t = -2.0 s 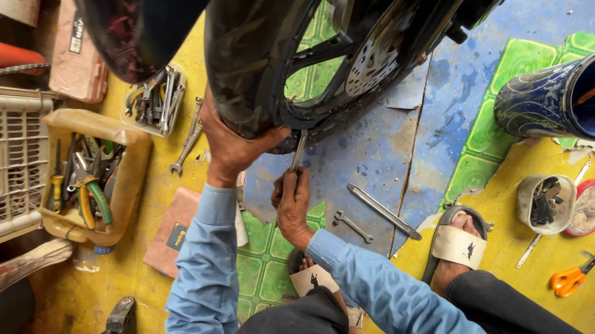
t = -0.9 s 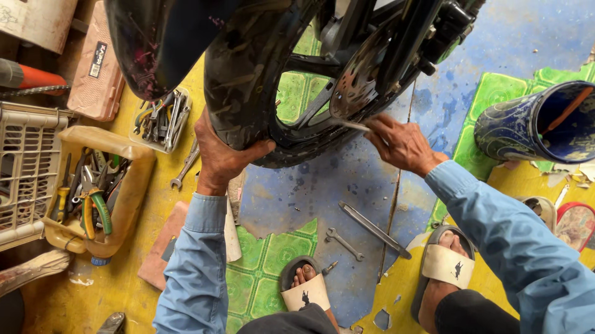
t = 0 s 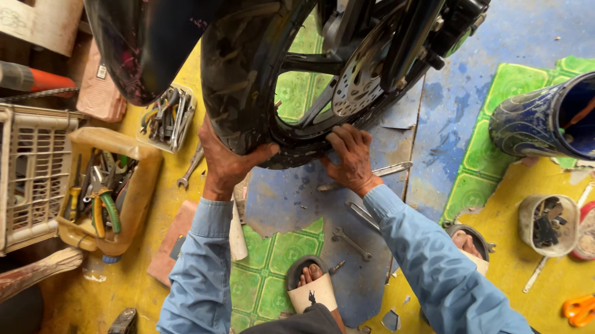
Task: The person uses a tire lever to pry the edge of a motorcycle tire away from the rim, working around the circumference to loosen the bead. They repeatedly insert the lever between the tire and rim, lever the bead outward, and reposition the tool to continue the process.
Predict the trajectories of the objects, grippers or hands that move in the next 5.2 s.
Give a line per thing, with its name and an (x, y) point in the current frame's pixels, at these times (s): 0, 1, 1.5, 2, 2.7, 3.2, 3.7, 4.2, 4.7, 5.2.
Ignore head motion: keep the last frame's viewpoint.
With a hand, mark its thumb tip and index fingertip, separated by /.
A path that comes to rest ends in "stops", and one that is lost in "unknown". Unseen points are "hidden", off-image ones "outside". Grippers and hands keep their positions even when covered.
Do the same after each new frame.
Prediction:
flat steel tire lever: (374, 173) (364, 178) (387, 139) (385, 117) (382, 108) (363, 126) (325, 178) (321, 178) (357, 155) (332, 176)
left hand: (278, 144)/(252, 101) (278, 144)/(246, 94) (279, 143)/(248, 96) (279, 144)/(249, 95) (279, 142)/(248, 90) (279, 143)/(247, 92) (280, 143)/(248, 95) (278, 141)/(246, 89) stops
right hand: (323, 156)/(327, 137) (367, 184)/(360, 167) (389, 145)/(388, 139) (377, 123)/(374, 119) (372, 121)/(362, 115) (355, 131)/(355, 130) (321, 179)/(321, 184) (320, 182)/(319, 190) (356, 160)/(360, 161) (328, 175)/(329, 181)

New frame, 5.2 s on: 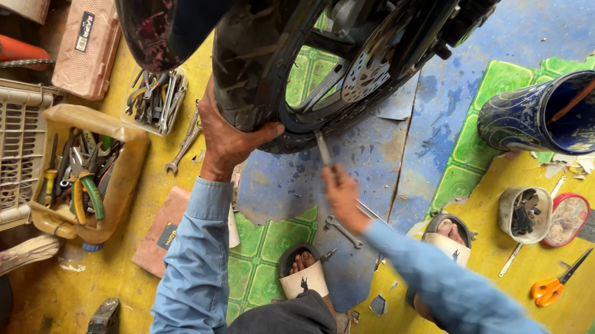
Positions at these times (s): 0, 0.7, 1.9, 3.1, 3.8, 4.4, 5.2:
flat steel tire lever: (328, 163) (303, 159) (342, 187) (342, 187) (342, 187) (344, 187) (388, 99)
black motorcycle wheel with tire: (318, 65) (322, 65) (313, 60) (317, 59) (325, 55) (325, 51) (325, 49)
left hand: (283, 124)/(250, 67) (286, 139)/(263, 105) (276, 124)/(258, 85) (276, 123)/(257, 76) (277, 126)/(258, 80) (277, 123)/(260, 76) (276, 126)/(257, 80)
right hand: (323, 163)/(323, 169) (297, 167)/(291, 177) (339, 139)/(339, 119) (329, 151)/(331, 128) (336, 152)/(342, 132) (363, 193)/(352, 178) (394, 104)/(391, 95)

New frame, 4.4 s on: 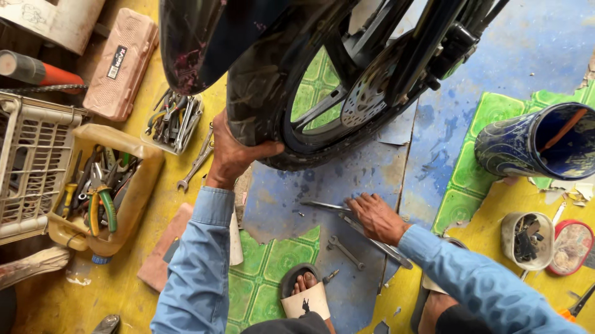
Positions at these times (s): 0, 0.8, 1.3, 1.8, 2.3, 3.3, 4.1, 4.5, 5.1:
flat steel tire lever: (346, 209) (386, 126) (376, 124) (372, 126) (368, 127) (318, 181) (311, 184) (330, 186) (344, 213)
black motorcycle wheel with tire: (327, 83) (328, 82) (324, 88) (321, 90) (320, 92) (326, 85) (327, 85) (327, 83) (333, 73)
left hand: (283, 145)/(269, 103) (282, 148)/(267, 107) (283, 151)/(268, 108) (282, 151)/(267, 109) (283, 152)/(267, 108) (285, 143)/(268, 105) (279, 136)/(267, 104) (280, 135)/(269, 101) (284, 128)/(270, 86)
right hand: (365, 215)/(354, 201) (392, 131)/(389, 123) (392, 120)/(383, 118) (384, 123)/(377, 118) (371, 126)/(368, 115) (310, 195)/(309, 200) (309, 193)/(312, 198) (329, 198)/(333, 201) (379, 127)/outside

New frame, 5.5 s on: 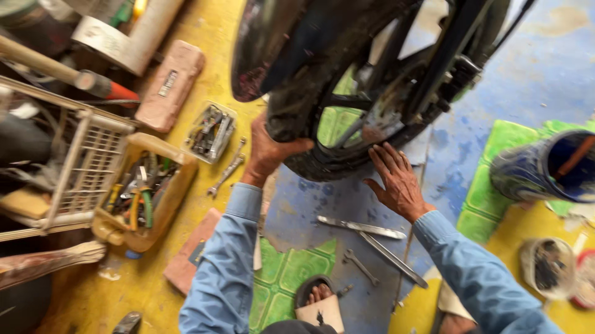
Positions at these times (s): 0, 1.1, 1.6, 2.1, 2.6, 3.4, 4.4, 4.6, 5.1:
flat steel tire lever: (360, 227) (360, 227) (360, 227) (360, 227) (360, 227) (351, 235) (387, 219) stops
black motorcycle wheel with tire: (351, 100) (348, 106) (347, 108) (346, 110) (344, 113) (349, 110) (343, 107) (338, 109) (336, 110)
left hand: (312, 143)/(302, 106) (308, 146)/(299, 111) (308, 143)/(299, 109) (310, 144)/(301, 108) (311, 148)/(301, 113) (310, 147)/(300, 114) (351, 191)/(357, 171) (349, 179)/(351, 159) (350, 176)/(351, 166)
right hand: (368, 179)/(373, 151) (361, 180)/(360, 164) (351, 184)/(357, 159) (343, 188)/(345, 167) (349, 188)/(347, 172) (360, 240)/(359, 233) (380, 177)/(382, 153) (378, 167)/(379, 145) (376, 174)/(375, 156)

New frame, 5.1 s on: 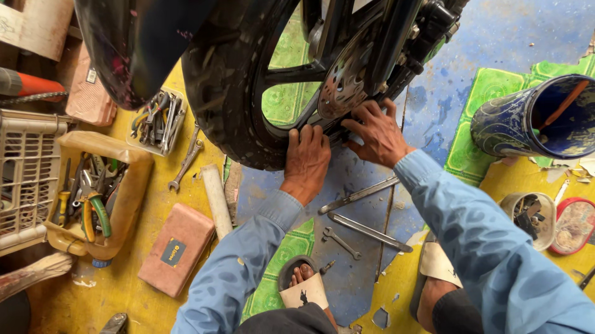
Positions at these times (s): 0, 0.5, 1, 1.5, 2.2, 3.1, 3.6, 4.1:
right hand: (348, 144)/(345, 124) (351, 144)/(342, 129) (346, 146)/(343, 120) (347, 146)/(345, 127) (353, 143)/(355, 113) (356, 141)/(357, 121) (357, 134)/(348, 124) (365, 132)/(365, 96)

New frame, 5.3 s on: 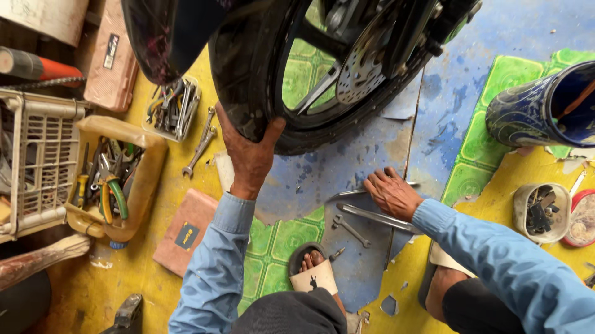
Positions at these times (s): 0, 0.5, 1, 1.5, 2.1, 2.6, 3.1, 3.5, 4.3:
flat steel tire lever: (370, 190) outside (593, 98) (397, 112) (373, 107) (349, 150) (302, 161) (295, 158) (297, 154)
black motorcycle wheel with tire: (319, 65) (311, 52) (317, 61) (317, 63) (315, 62) (315, 64) (320, 57) stops
left hand: (282, 120)/(238, 94) (278, 126)/(229, 94) (284, 126)/(240, 95) (285, 125)/(240, 95) (289, 124)/(242, 96) (289, 132)/(266, 109) (286, 110)/(248, 74) (286, 118)/(260, 94) (283, 118)/(257, 86)
right hand: (375, 191)/(369, 182) outside (570, 98)/(567, 95) (390, 123)/(385, 114) (363, 119)/(354, 110) (352, 162)/(355, 162) (292, 173)/(290, 175) (294, 170)/(292, 167) (300, 162)/(297, 164)

